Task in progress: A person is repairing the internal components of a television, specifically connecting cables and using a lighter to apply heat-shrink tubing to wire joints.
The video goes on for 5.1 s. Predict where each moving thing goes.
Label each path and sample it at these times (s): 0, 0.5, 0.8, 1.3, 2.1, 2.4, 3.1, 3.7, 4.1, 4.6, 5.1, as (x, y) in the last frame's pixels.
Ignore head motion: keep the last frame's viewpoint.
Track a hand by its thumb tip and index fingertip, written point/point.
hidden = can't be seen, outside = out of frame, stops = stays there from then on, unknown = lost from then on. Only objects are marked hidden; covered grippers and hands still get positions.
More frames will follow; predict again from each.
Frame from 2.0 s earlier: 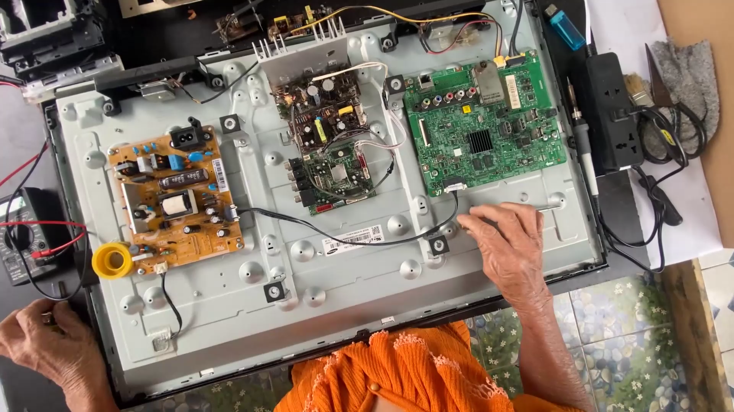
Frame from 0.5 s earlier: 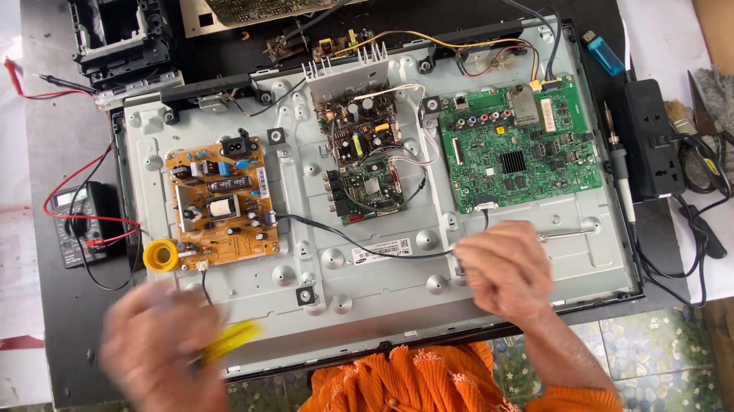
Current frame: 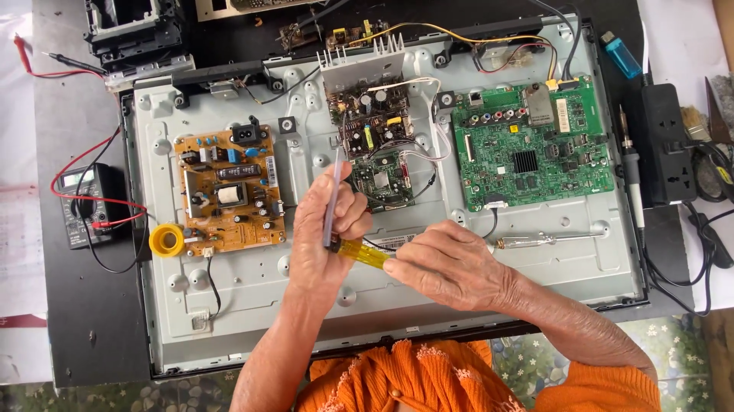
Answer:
yellow lighter: (360, 252) (373, 252) (374, 248) (410, 207) (391, 193) (360, 188) (380, 193) hidden hidden hidden (376, 207)
translucent glue stick: (333, 204) (356, 204) (351, 206) (348, 185) (380, 160) (433, 152) (454, 146) (457, 180) (451, 159) (462, 163) (452, 167)
left hand: (331, 180)/(349, 162) (349, 188)/(369, 168) (344, 192)/(363, 178) (336, 178)/(337, 172) (377, 192)/(370, 181) (354, 187)/(353, 171) (374, 183)/(400, 202) (380, 191)/(400, 212) (383, 194)/(402, 211) (390, 197)/(400, 211) (395, 197)/(386, 199)
right hand: (408, 269)/(386, 265) (384, 265)/(379, 247) (388, 249)/(379, 238) (416, 218)/(410, 200) (400, 207)/(396, 190) (444, 188)/(444, 170) (460, 158)/(457, 141) (469, 199)/(460, 184) (490, 163)/(465, 154) (504, 166)/(479, 156) (494, 160)/(469, 154)

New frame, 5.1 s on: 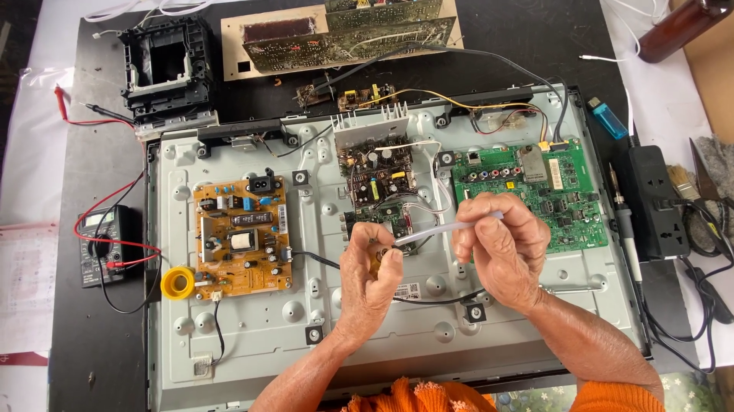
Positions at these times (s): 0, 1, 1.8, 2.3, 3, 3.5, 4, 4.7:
yellow lighter: (378, 259) (382, 254) (378, 253) (379, 252) (381, 254) (366, 281) (331, 171) (353, 150)
translucent glue stick: (448, 227) (434, 219) (434, 215) (432, 217) (440, 208) (477, 174) (500, 167) (462, 169)
left hand: (397, 250)/(388, 250) (403, 252)/(388, 238) (397, 248)/(384, 239) (399, 248)/(386, 238) (411, 249)/(389, 233) (385, 281)/(388, 277) (334, 163)/(342, 150) (342, 151)/(357, 126)
right hand: (486, 222)/(464, 215) (467, 200)/(447, 203) (462, 206)/(446, 204) (464, 203)/(447, 207) (470, 188)/(458, 186) (503, 175)/(497, 167) (524, 158)/(519, 160) (471, 164)/(472, 161)

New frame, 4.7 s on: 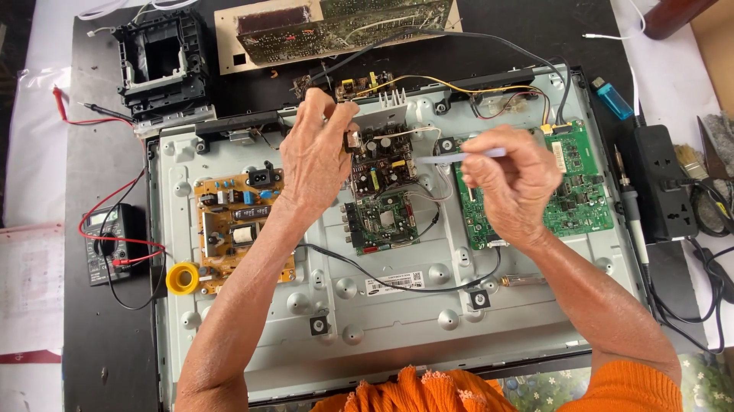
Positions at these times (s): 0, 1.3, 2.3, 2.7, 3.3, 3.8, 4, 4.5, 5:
yellow lighter: (350, 142) (337, 141) (331, 133) (324, 174) (355, 221) stops
translucent glue stick: (461, 157) (418, 139) (397, 141) (380, 143) (364, 135) (362, 129) (362, 126) (360, 129) (357, 130)
brown circuit board with silver heatsink: (380, 153) (375, 153) (373, 153) (366, 161) stops
left hand: (339, 143)/(353, 118) (326, 149)/(342, 119) (329, 139)/(333, 106) (320, 173)/(330, 146) (339, 229)/(355, 187) stops
right hand: (470, 152)/(471, 148) (429, 130)/(428, 127) (399, 139)/(399, 135) (378, 143)/(373, 139) (357, 134)/(354, 131) (351, 125)/(356, 122) (354, 120)/(359, 118) (350, 122)/(355, 121) (347, 123)/(354, 123)

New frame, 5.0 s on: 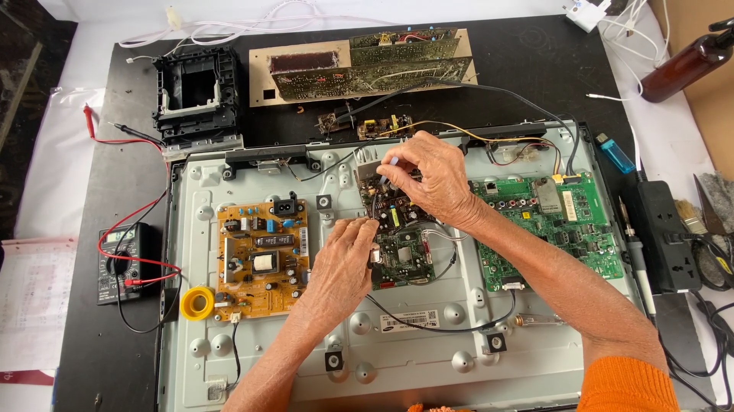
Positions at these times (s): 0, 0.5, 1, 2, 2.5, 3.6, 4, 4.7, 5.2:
translucent glue stick: (388, 171) (388, 170) (385, 169) (386, 171) (386, 172) (387, 159) (396, 158) (414, 154) (441, 142)
left hand: (360, 264)/(376, 225) (364, 259)/(376, 226) (363, 260)/(375, 228) (363, 261)/(377, 230) (372, 254)/(377, 230) (368, 262)/(376, 231) (366, 266)/(375, 230) (366, 265)/(376, 232) (371, 257)/(376, 231)
right hand: (379, 164)/(386, 164) (380, 162)/(385, 162) (378, 164)/(382, 164) (379, 166)/(385, 167) (378, 165)/(385, 167) (379, 151)/(385, 152) (387, 151)/(395, 153) (408, 143)/(415, 151) (434, 133)/(441, 139)

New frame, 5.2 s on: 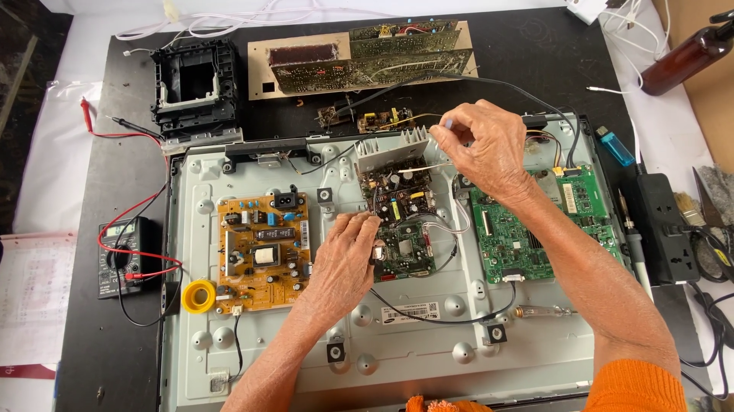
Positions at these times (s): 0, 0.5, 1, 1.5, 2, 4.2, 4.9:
yellow lighter: (377, 253) (377, 253) (377, 254) (377, 254) (377, 254) (370, 249) (353, 223)
translucent glue stick: (443, 134) (434, 137) (427, 142) (425, 145) (392, 155) (433, 88) (461, 150)
left hand: (372, 250)/(377, 224) (370, 256)/(377, 224) (375, 247)/(377, 225) (376, 247)/(377, 225) (373, 251)/(377, 225) (354, 255)/(373, 218) (380, 202)/(392, 212)
right hand: (436, 125)/(443, 131) (428, 120)/(432, 129) (424, 126)/(429, 133) (420, 132)/(426, 139) (384, 144)/(388, 149) (421, 110)/(421, 108) (484, 145)/(481, 137)

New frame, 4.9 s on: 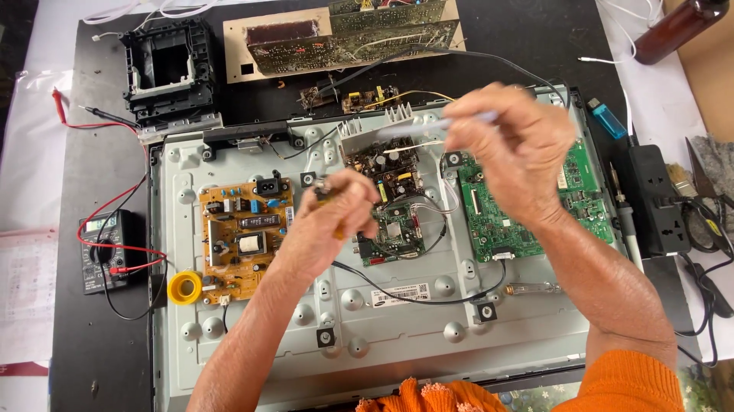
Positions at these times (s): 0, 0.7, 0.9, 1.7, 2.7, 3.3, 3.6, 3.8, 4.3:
yellow lighter: (330, 206) (371, 219) (354, 238) (363, 244) (380, 263) (378, 267) (377, 264) (378, 262) (370, 264)
translucent glue stick: (438, 125) (489, 162) (462, 174) (493, 186) (459, 240) (449, 238) (442, 239) (441, 237) (474, 180)
left hand: (357, 184)/(371, 194) (347, 219)/(408, 158) (331, 235)/(375, 183) (364, 245)/(387, 233) (401, 257)/(385, 282) (390, 264)/(379, 278) (389, 260)/(381, 274) (388, 262)/(381, 274) (389, 255)/(377, 254)
right hand: (461, 119)/(458, 111) (500, 164)/(497, 157) (457, 178)/(461, 168) (522, 181)/(508, 174) (485, 234)/(472, 234) (474, 221)/(461, 227) (468, 221)/(454, 224) (469, 220)/(455, 222) (493, 182)/(488, 175)

